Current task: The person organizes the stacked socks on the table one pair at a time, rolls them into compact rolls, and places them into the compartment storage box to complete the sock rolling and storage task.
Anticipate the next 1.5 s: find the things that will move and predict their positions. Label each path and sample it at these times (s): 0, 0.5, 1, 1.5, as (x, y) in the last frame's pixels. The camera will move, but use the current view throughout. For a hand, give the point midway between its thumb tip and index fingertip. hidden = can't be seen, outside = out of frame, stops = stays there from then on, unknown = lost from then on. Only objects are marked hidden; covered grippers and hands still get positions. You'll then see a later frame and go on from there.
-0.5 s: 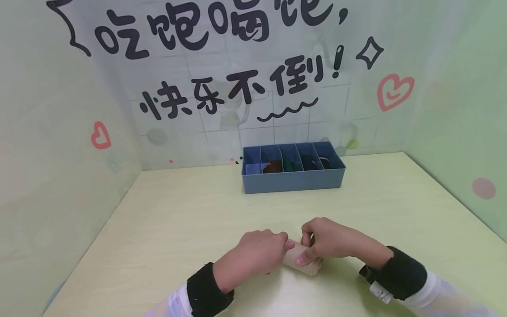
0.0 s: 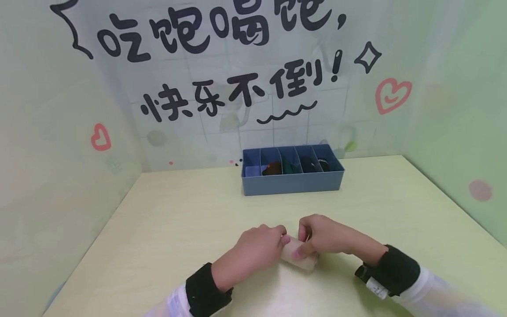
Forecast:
rolled beige socks: (299, 254) (264, 163) (257, 162) hidden
right hand: (293, 240) (269, 160) (255, 149) (253, 164)

